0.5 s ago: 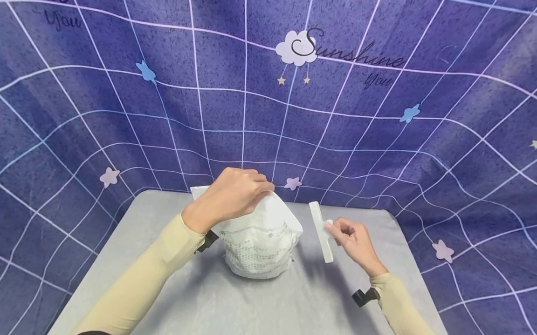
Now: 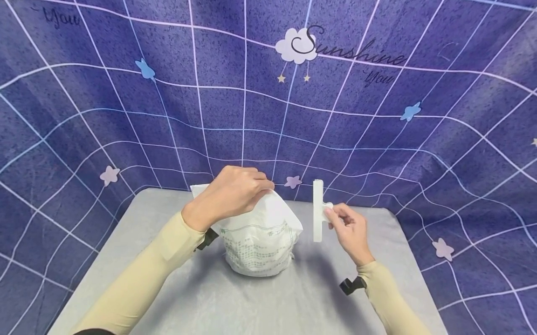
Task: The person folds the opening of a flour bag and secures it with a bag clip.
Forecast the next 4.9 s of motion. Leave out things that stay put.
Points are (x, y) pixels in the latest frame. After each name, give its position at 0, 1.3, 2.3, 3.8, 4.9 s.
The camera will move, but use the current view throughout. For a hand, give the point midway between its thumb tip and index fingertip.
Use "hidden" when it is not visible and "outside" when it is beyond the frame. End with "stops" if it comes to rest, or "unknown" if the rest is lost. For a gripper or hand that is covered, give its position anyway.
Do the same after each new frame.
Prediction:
white plastic bag clip: (320, 211) (303, 199) (295, 199) (289, 200) (284, 201)
right hand: (322, 214) (305, 201) (297, 201) (292, 199) (289, 201)

